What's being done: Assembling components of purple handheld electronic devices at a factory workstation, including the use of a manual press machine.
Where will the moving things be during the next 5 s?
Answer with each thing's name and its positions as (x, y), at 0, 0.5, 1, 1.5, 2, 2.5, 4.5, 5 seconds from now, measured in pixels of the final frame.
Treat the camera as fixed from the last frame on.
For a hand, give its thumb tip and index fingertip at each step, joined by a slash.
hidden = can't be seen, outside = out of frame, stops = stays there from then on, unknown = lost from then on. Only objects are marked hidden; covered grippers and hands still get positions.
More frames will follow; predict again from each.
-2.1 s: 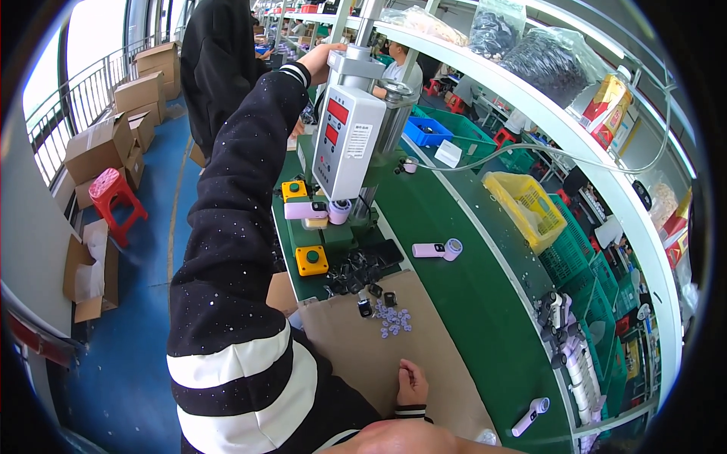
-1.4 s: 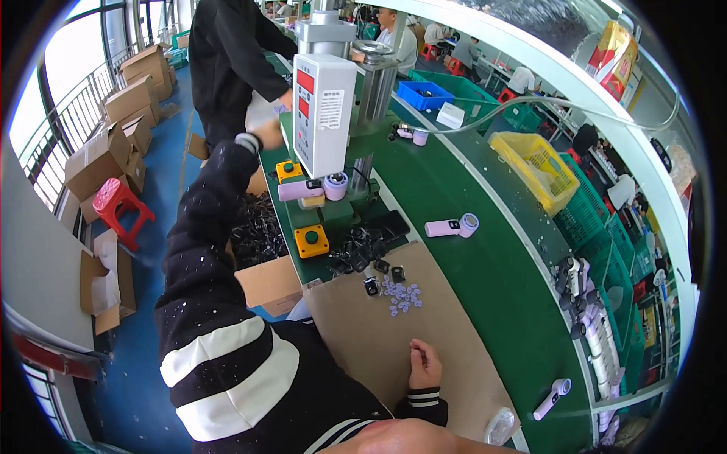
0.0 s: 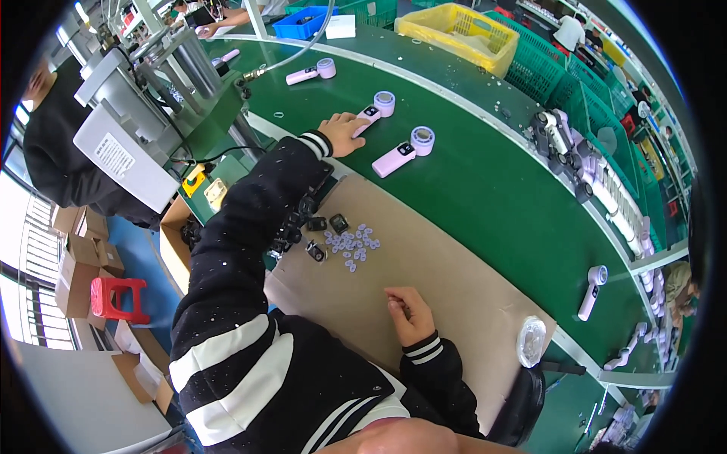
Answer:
purple handheld fan: (373, 113) (338, 116) stops
black plastic display cover: (338, 224) (337, 220) (341, 213) (351, 203) (349, 214) (347, 217) (352, 218) (354, 217)
left hand: (356, 138)/(364, 122) (332, 223)/(345, 214) (342, 212)/(345, 204) (349, 210)/(351, 201) (348, 222)/(352, 215) (345, 223)/(354, 215) (339, 216)/(347, 214) (337, 217)/(343, 215)
right hand: (393, 306)/(387, 294) (392, 289)/(389, 276) (382, 239)/(381, 233) (381, 241)/(380, 234) stops

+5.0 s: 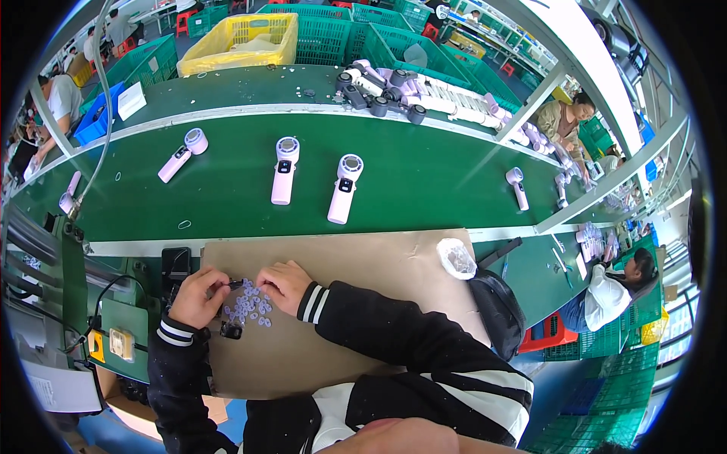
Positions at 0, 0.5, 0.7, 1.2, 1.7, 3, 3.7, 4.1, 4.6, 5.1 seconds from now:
purple handheld fan: (70, 192) (70, 192) (70, 192) (70, 192) (70, 192) (70, 192) (70, 192) (107, 171) (102, 169) (148, 115)
black plastic display cover: (235, 284) (235, 284) (235, 286) (233, 284) (233, 284) (223, 270) hidden hidden hidden hidden
left hand: (222, 292)/(226, 287) (223, 292)/(226, 288) (222, 292)/(225, 287) (222, 291)/(225, 287) (220, 290)/(224, 285) (216, 277)/(220, 269) (124, 182)/(118, 178) (109, 197)/(88, 208) (94, 196)/(83, 192) (142, 148)/(135, 122)

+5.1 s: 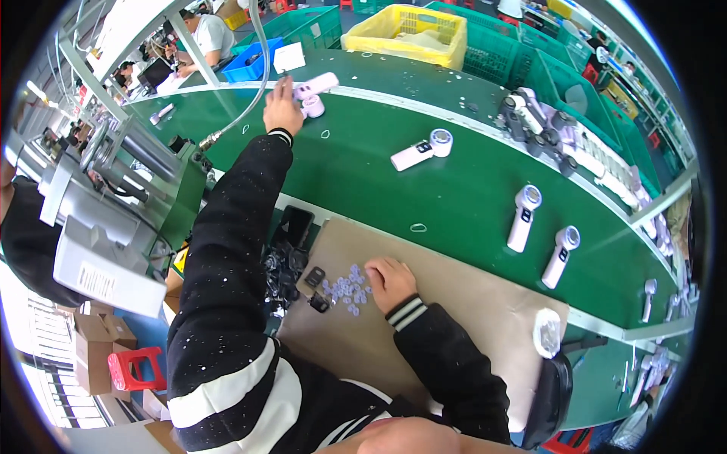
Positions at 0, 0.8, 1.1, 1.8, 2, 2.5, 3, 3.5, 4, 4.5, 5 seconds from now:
purple handheld fan: (310, 89) (407, 328) (405, 307) (401, 302) (398, 304) (385, 315) (373, 319) (385, 310) (384, 311) (333, 299) (342, 301)
black plastic display cover: hidden (438, 244) (381, 250) (395, 290) (408, 290) (416, 273) (409, 286) (403, 293) (413, 285) (392, 261) (391, 276)
left hand: (293, 105)/(290, 79) (396, 271)/(436, 247) (370, 268)/(380, 252) (385, 296)/(394, 289) (394, 291)/(403, 287) (399, 280)/(404, 267) (397, 289)/(401, 283) (390, 291)/(391, 279) (404, 293)/(398, 281) (380, 278)/(381, 250) (381, 287)/(383, 259)
right hand: (372, 272)/(369, 270) (414, 303)/(413, 300) (413, 302)/(410, 298) (418, 302)/(414, 298) (423, 299)/(419, 294) (433, 285)/(434, 277) (421, 292)/(421, 285) (411, 296)/(415, 297) (418, 294)/(419, 279) (400, 274)/(406, 248) unknown

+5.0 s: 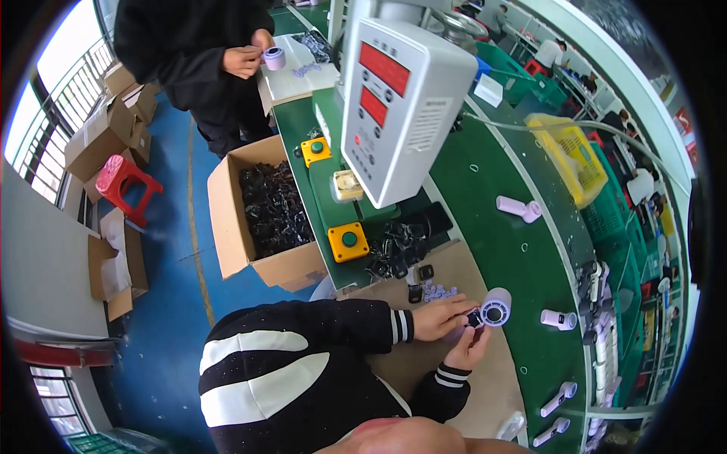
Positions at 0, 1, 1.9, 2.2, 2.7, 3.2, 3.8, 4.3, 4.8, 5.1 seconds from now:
purple handheld fan: (479, 316) (470, 321) (459, 319) (461, 320) (456, 326) (457, 327) (457, 327) (458, 328) (480, 319) (484, 319)
black plastic display cover: (475, 318) (466, 323) (459, 321) (463, 323) (462, 327) (473, 333) (461, 327) (463, 324) (478, 321) (481, 321)
left hand: (462, 319)/(478, 302) (456, 328)/(474, 309) (444, 327)/(463, 307) (444, 333)/(464, 309) (443, 332)/(463, 313) (454, 329)/(463, 326) (455, 317)/(461, 313) (458, 323)/(462, 311) (467, 323)/(484, 306) (468, 322)/(487, 306)

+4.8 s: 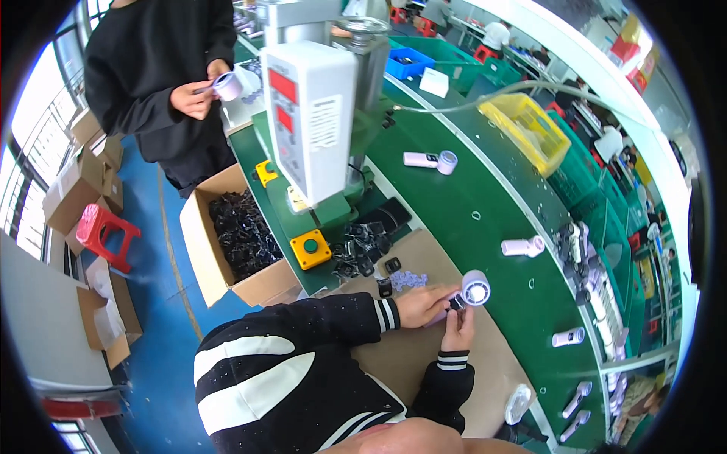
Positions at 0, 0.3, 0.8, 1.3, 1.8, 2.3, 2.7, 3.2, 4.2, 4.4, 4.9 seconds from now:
purple handheld fan: (459, 300) (462, 299) (464, 305) (462, 298) (334, 190) (302, 185) (303, 189) (303, 189) (308, 188) (307, 192) (424, 224)
black plastic display cover: (457, 302) (459, 302) (459, 310) (454, 301) (329, 193) (300, 183) hidden hidden (304, 186) (334, 190) (409, 200)
left hand: (445, 305)/(458, 286) (446, 305)/(461, 286) (447, 311)/(462, 295) (444, 300)/(460, 282) (316, 189)/(325, 177) (295, 180)/(299, 162) (262, 37)/(279, 31) outside (291, 207)/(301, 180) (288, 208)/(297, 181) (390, 234)/(411, 215)
right hand: (452, 313)/(460, 298) (457, 310)/(465, 293) (458, 319)/(465, 303) (447, 316)/(464, 297) (449, 311)/(462, 298) (435, 318)/(442, 304) (437, 320)/(443, 306) (433, 316)/(439, 302) (431, 316)/(436, 306) stops

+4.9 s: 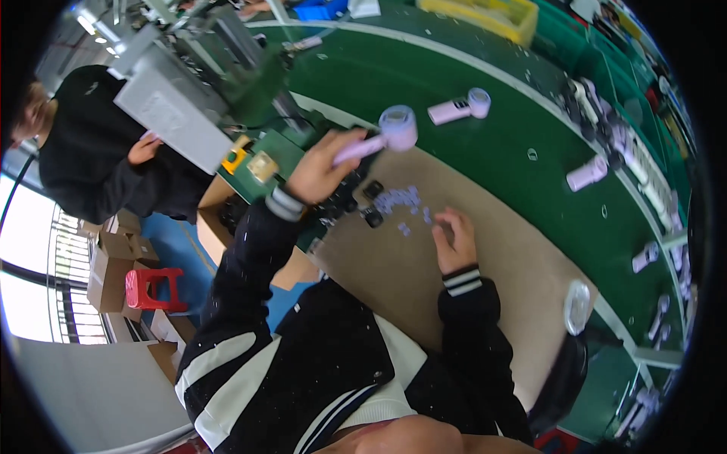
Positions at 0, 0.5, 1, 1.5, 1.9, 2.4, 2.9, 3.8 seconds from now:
purple handheld fan: (376, 138) (435, 106) stops
black plastic display cover: (359, 123) (436, 103) stops
bunch of small purple buttons: (400, 202) (400, 202) (388, 199) (404, 199) (438, 216) (481, 225) (426, 223) (419, 218)
left hand: (352, 164)/(363, 136) (415, 150)/(418, 120) (374, 214)/(380, 186) (379, 203)/(384, 179) (387, 207)/(388, 179) (415, 227)/(414, 197) (390, 207)/(390, 178) (404, 218)/(414, 207)
right hand: (435, 232)/(438, 220) (418, 240)/(433, 213) (390, 205)/(397, 181) (408, 199)/(417, 197) (442, 192)/(442, 196) (496, 208)/(487, 206) (479, 207)/(470, 212) (427, 220)/(442, 219)

